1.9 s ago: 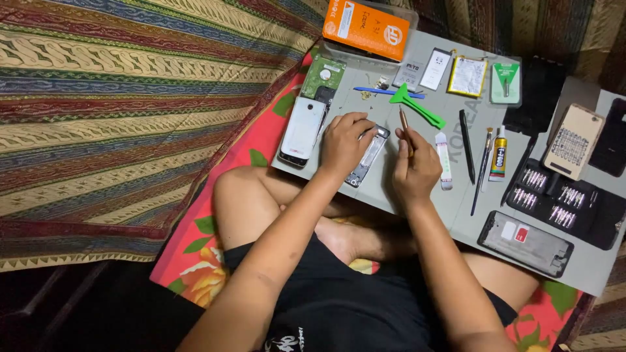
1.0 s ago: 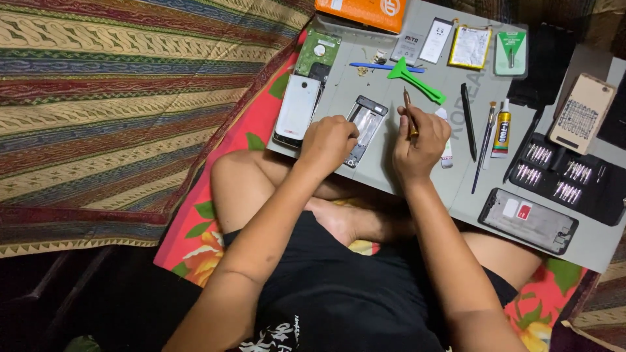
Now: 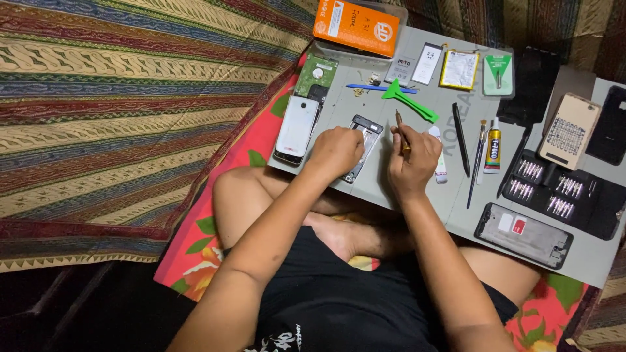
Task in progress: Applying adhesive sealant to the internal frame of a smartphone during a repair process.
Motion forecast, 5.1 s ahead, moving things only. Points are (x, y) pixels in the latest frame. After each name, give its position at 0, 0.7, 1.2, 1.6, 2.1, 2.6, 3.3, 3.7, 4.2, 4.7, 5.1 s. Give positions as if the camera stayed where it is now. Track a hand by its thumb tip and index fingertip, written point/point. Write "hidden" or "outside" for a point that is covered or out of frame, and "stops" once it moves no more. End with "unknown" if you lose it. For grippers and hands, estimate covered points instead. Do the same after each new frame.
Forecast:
gold precision screwdriver: (402, 133) (403, 134) (402, 139) (403, 141) (415, 129) (411, 129) (409, 128) (407, 127) (408, 116) (392, 96) (383, 96)
opened smartphone with exposed inner frame: (361, 148) (361, 148) (361, 148) (361, 148) (361, 148) (361, 148) (361, 148) (361, 148) (361, 148) (355, 137) (353, 137)
left hand: (356, 144)/(354, 152) (358, 154)/(357, 154) (364, 141)/(363, 131) (368, 132)/(364, 124) (374, 138)/(369, 124) (374, 140)/(369, 127) (373, 142)/(374, 132) (374, 139)/(375, 131) (370, 142)/(354, 109) (366, 147)/(355, 122) (364, 147)/(355, 121)
right hand: (396, 131)/(400, 127) (397, 133)/(399, 127) (394, 135)/(400, 133) (400, 135)/(403, 126) (402, 127)/(401, 127) (397, 128)/(397, 128) (394, 129)/(393, 129) (392, 128)/(392, 130) (396, 114)/(395, 118) (374, 100)/(375, 101) (370, 102)/(372, 102)

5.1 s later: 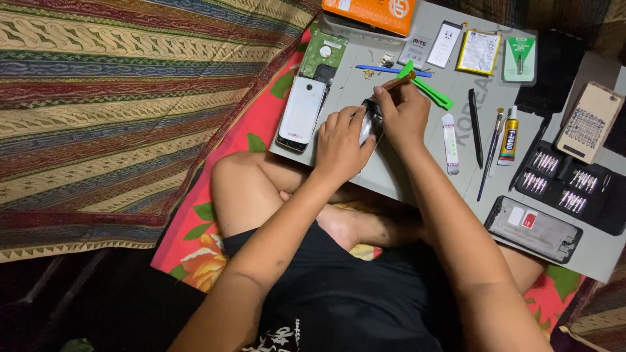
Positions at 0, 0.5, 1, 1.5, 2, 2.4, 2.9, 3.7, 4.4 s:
gold precision screwdriver: (394, 84) (387, 83) (378, 83) (372, 90) stops
opened smartphone with exposed inner frame: (367, 129) (368, 130) (370, 144) stops
left hand: (372, 138)/(363, 110) (370, 138)/(364, 110) (360, 109)/(366, 92) (371, 104)/(369, 99) (366, 98)/(363, 105) (366, 100)/(363, 104) (367, 102)/(366, 95) (366, 97)/(364, 105) (367, 103)/(366, 97)
right hand: (381, 90)/(382, 90) (374, 90)/(379, 89) (375, 99)/(379, 96) (384, 89)/(382, 81) (375, 78)/(388, 75) (374, 83)/(384, 75) (375, 78)/(379, 72) (380, 83)/(392, 75) (377, 84)/(384, 80)

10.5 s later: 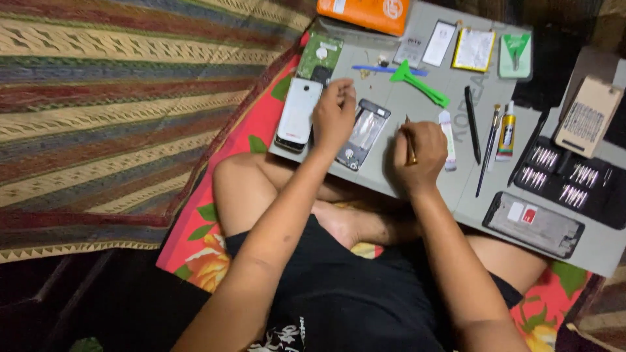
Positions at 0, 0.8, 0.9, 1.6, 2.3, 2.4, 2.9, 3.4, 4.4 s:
opened smartphone with exposed inner frame: (363, 134) (358, 123) (356, 121) (368, 120) (373, 118) stops
left hand: (351, 93)/(351, 85) (357, 151)/(336, 108) (357, 144)/(336, 99) (378, 146)/(354, 117) (389, 130)/(374, 101) (388, 132)/(375, 103) (374, 105)/(373, 102) (373, 102)/(373, 102) (373, 96)/(374, 103)
right hand: (403, 129)/(401, 132) (409, 126)/(404, 118) stops

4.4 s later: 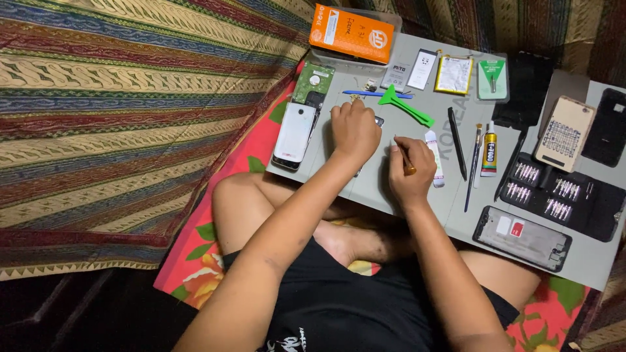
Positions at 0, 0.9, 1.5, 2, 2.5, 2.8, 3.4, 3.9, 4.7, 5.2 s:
gold precision screwdriver: (404, 156) (406, 157) (405, 157) (405, 158) (404, 158) (405, 158) (407, 160) (406, 147) (402, 143) (404, 140)
left hand: (366, 120)/(367, 126) (371, 135)/(380, 131) (371, 135)/(378, 128) (371, 130)/(374, 131) (372, 137)/(372, 136) (377, 145)/(378, 142) (374, 135)/(377, 124) (365, 124)/(367, 108) stops
right hand: (396, 146)/(395, 141) (397, 147)/(396, 140) (397, 147)/(396, 141) (396, 147)/(395, 142) (396, 147)/(395, 141) (397, 147)/(396, 142) (400, 148)/(398, 141) (387, 138)/(390, 127) (382, 134)/(384, 124) (384, 132)/(385, 122)

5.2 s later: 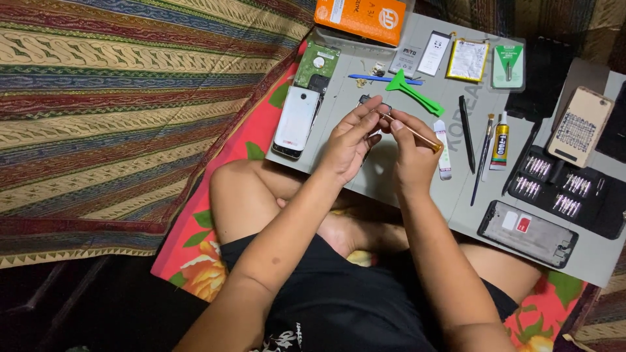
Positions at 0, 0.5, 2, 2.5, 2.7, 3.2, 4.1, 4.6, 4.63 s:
gold precision screwdriver: (414, 132) (430, 111) (399, 89) (405, 99) (401, 106) (398, 107) stops
left hand: (375, 117)/(378, 98) (381, 144)/(381, 119) (382, 128)/(379, 108) (381, 117)/(394, 96) (387, 116)/(395, 98) (382, 110)/(391, 106) stops
right hand: (394, 123)/(395, 112) (412, 106)/(409, 105) (394, 101)/(402, 103) (394, 106)/(406, 93) (415, 101)/(413, 90) (409, 98)/(417, 87) (405, 98)/(416, 80) stops

